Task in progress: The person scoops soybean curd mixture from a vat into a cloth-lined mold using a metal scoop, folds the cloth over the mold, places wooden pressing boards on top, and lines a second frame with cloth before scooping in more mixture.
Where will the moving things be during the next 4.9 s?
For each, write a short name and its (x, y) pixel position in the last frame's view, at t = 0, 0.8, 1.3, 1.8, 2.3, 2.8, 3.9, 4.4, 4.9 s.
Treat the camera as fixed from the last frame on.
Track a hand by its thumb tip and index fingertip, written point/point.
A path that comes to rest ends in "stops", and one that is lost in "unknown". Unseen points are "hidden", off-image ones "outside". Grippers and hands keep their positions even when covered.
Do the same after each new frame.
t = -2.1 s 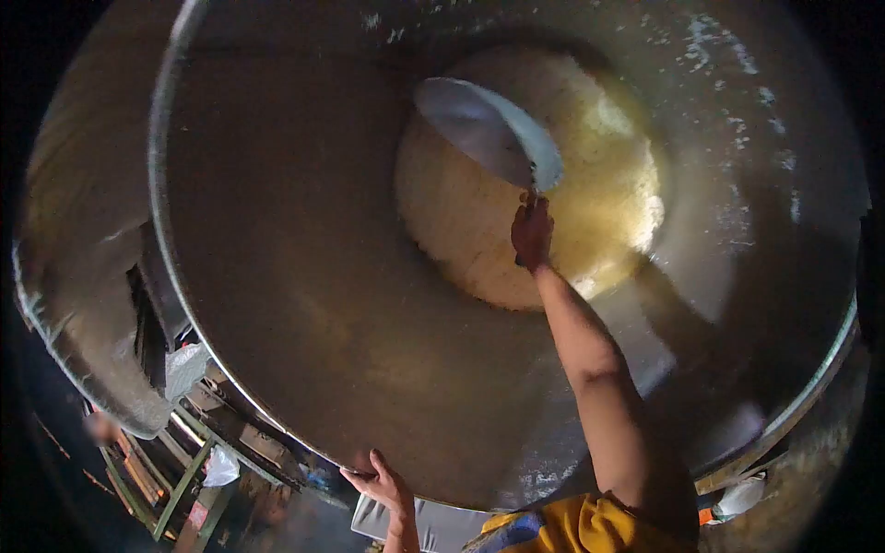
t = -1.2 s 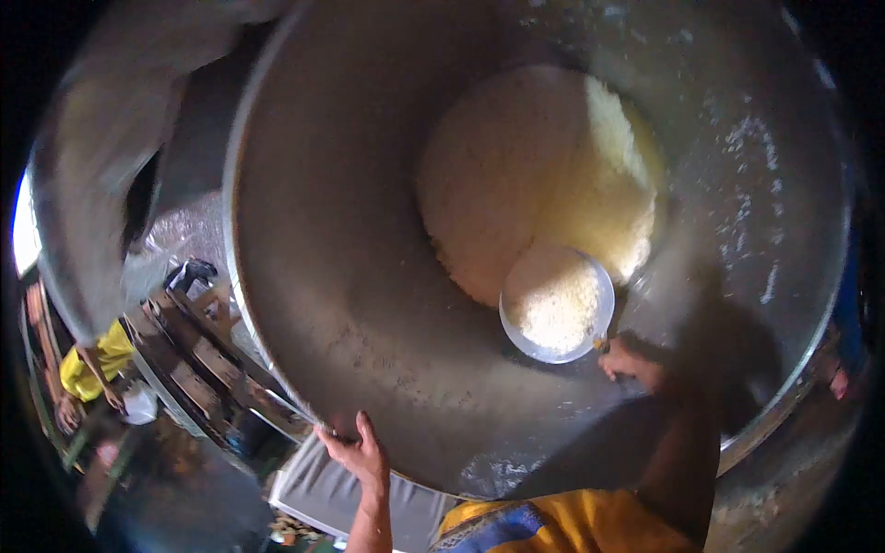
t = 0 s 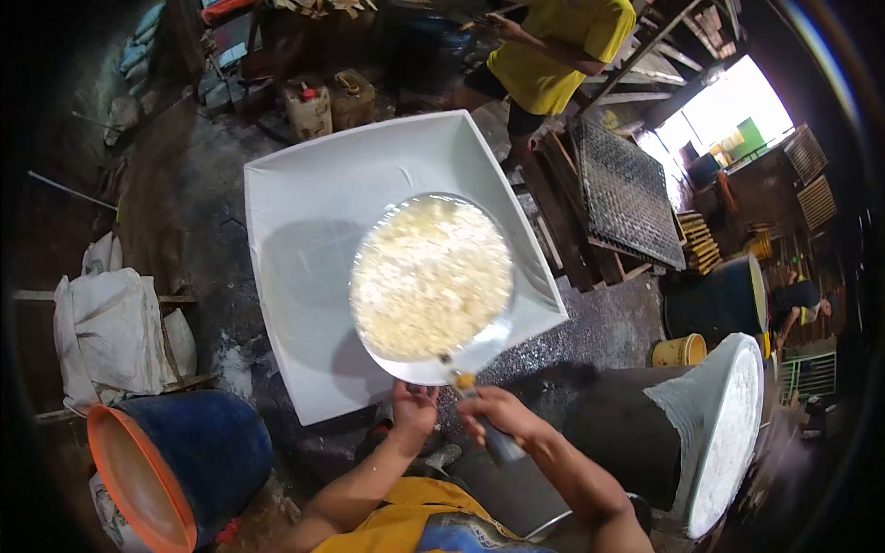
round metal scoop with handle: (433, 288) (739, 465) outside (525, 533) (538, 481) (528, 522) (507, 323) (595, 169) outside
left hand: (402, 375)/(414, 363) (461, 388)/(454, 392) (594, 510)/(596, 496) (588, 496)/(597, 480) (590, 504)/(594, 490) (590, 503)/(599, 487) (472, 432)/(474, 416) (455, 407)/(458, 408) (578, 470)/(565, 452)
right hand: (462, 405)/(471, 419) (669, 485)/(673, 483) (516, 542)/(515, 541) (518, 516)/(513, 514) (509, 491)/(509, 489) (505, 548)/(503, 550) (518, 460)/(527, 472) (589, 283)/(603, 284) outside

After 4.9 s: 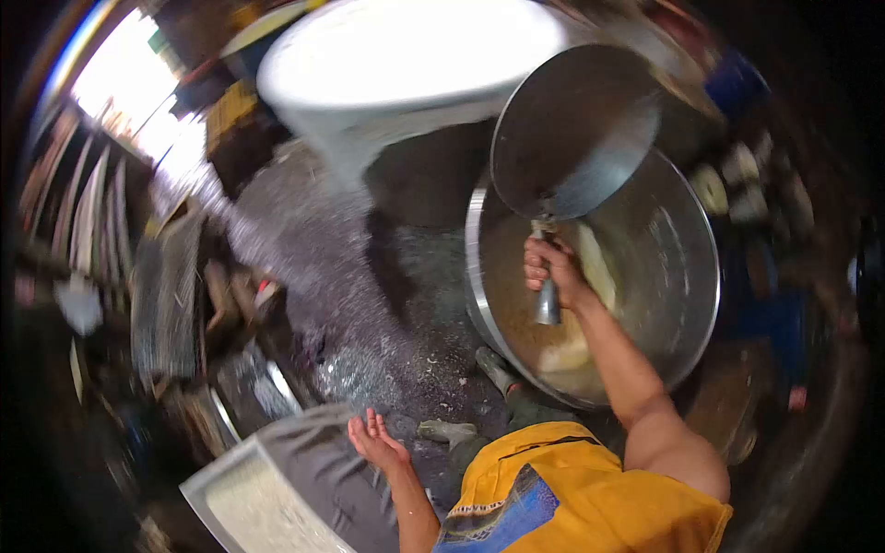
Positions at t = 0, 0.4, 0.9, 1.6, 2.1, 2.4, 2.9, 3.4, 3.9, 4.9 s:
round metal scoop with handle: (575, 133) (546, 239) (543, 323) (625, 266) (450, 251) (250, 502) outside (268, 222) (518, 346) (595, 242)
left hand: (353, 424)/(350, 417) (507, 261)/(484, 261) (471, 285)/(445, 276) (470, 290)/(446, 283) (363, 417)/(331, 425) (316, 537)/(316, 519) (318, 525)/(319, 514) (301, 530)/(314, 515) (460, 330)/(433, 320) (458, 329)/(439, 321)
right hand: (533, 241)/(537, 247) (523, 241)/(528, 241) (518, 323)/(517, 322) (597, 303)/(598, 306) (508, 343)/(514, 343) (334, 536)/(336, 532) (276, 548)/(281, 547) (329, 382)/(335, 369) (497, 338)/(497, 337) (577, 286)/(579, 288)

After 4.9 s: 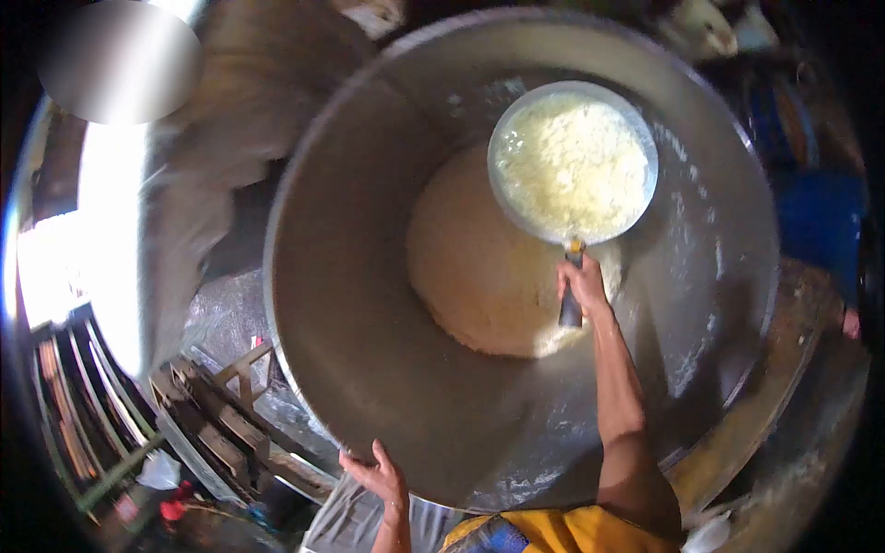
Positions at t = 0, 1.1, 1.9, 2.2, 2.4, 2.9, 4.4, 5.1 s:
round metal scoop with handle: (573, 163) outside (205, 544) (552, 359) (594, 327) (565, 190) outside outside
left hand: (374, 445)/(350, 441) outside outside/(356, 547) (357, 490)/(347, 475) (373, 442)/(359, 434) (375, 465)/(351, 455) outside outside
right hand: (561, 264)/(564, 266) outside outside (501, 373)/(497, 374) (554, 317)/(552, 314) (537, 240)/(539, 240) outside outside

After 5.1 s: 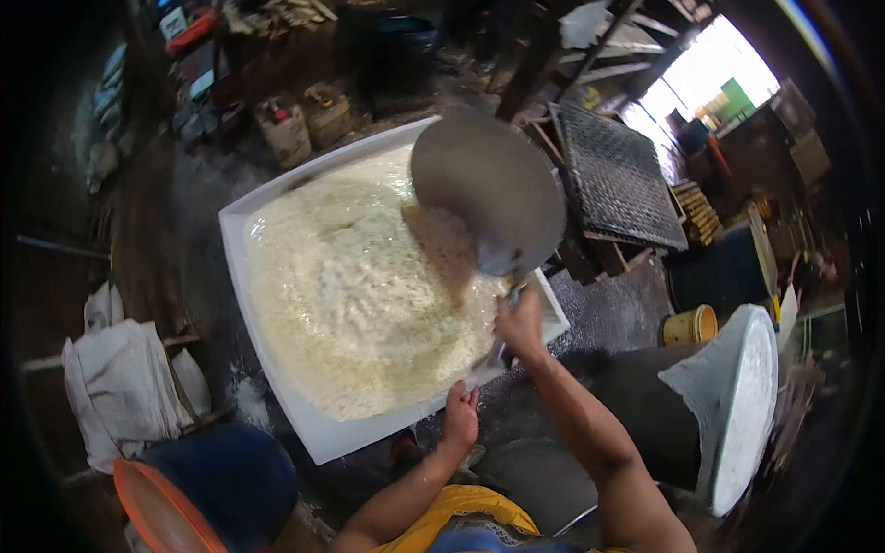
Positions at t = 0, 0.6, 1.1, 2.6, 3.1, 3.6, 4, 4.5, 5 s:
round metal scoop with handle: (488, 194) (666, 521) (541, 552) (591, 549) (617, 483) (378, 303) (524, 179) (683, 512) outside
left hand: (464, 388)/(459, 379) (620, 454)/(612, 444) (621, 496)/(624, 484) (621, 493)/(622, 482) (486, 399)/(486, 396) (441, 412)/(450, 397) (438, 401)/(442, 397) (583, 439)/(566, 418) (604, 510)/(627, 494)
right hand: (505, 292)/(510, 284) (629, 529)/(625, 530) (540, 528)/(534, 533) outside outside (421, 409)/(426, 416) (541, 296)/(552, 288) (634, 542)/(633, 542) (531, 552)/outside

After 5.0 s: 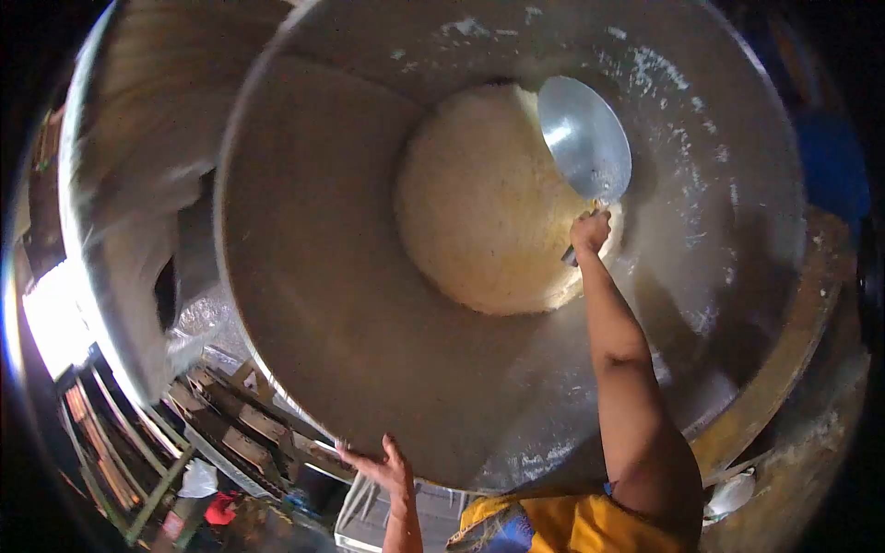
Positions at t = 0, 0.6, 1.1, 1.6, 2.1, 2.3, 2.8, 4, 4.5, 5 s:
round metal scoop with handle: (584, 140) (465, 249) (480, 303) (334, 475) outside outside outside (499, 267) (432, 282) (307, 434)
left hand: (384, 440)/(336, 440) (375, 441)/(337, 445) (383, 436)/(344, 435) (369, 499)/(346, 496) (414, 541)/(407, 533) (418, 521)/(415, 512) (408, 543)/(407, 525) (346, 418)/(342, 413) (355, 414)/(338, 414) (352, 463)/(354, 450)
right hand: (587, 215)/(596, 214) (510, 296)/(511, 295) (535, 382)/(540, 383) (451, 541)/(453, 538) outside outside outside (544, 304)/(546, 298) (524, 339)/(524, 335) (427, 502)/(436, 508)

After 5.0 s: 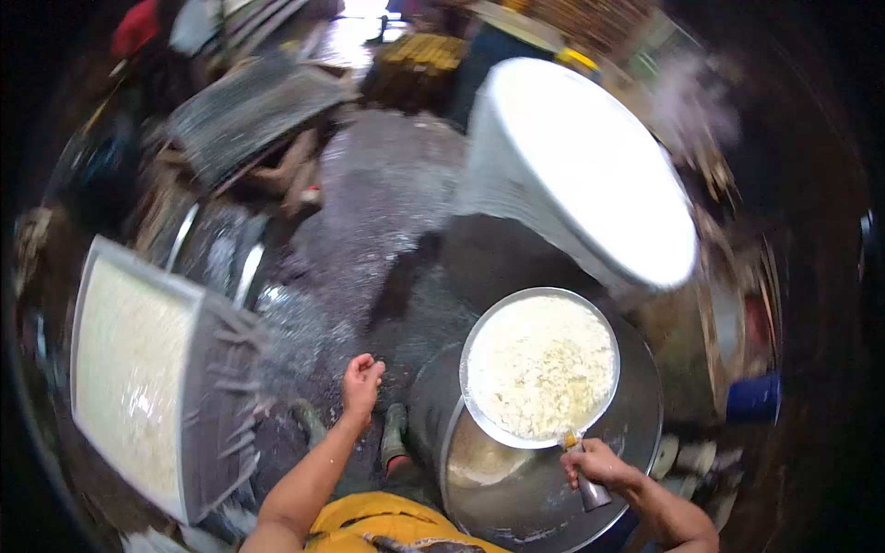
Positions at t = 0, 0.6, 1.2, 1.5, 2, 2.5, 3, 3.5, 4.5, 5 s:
round metal scoop with handle: (539, 368) (110, 352) (93, 206) (554, 144) (502, 392) (476, 458) (583, 446) (512, 315) (108, 265) (598, 241)
left hand: (381, 363)/(372, 357) (180, 410)/(187, 392) (172, 395)/(182, 392) (189, 355)/(213, 360) (482, 381)/(470, 363) (464, 370)/(446, 351) (461, 372)/(443, 349) (346, 368)/(323, 343) (172, 376)/(178, 373) (201, 333)/(218, 340)
right hand: (564, 460)/(568, 465) (140, 411)/(145, 414) (123, 282)/(127, 272) (420, 296)/(430, 289) (486, 380)/(484, 383) (451, 444)/(450, 446) (544, 457)/(543, 461) (487, 411)/(488, 412) (136, 304)/(142, 302) (471, 341)/(472, 342)

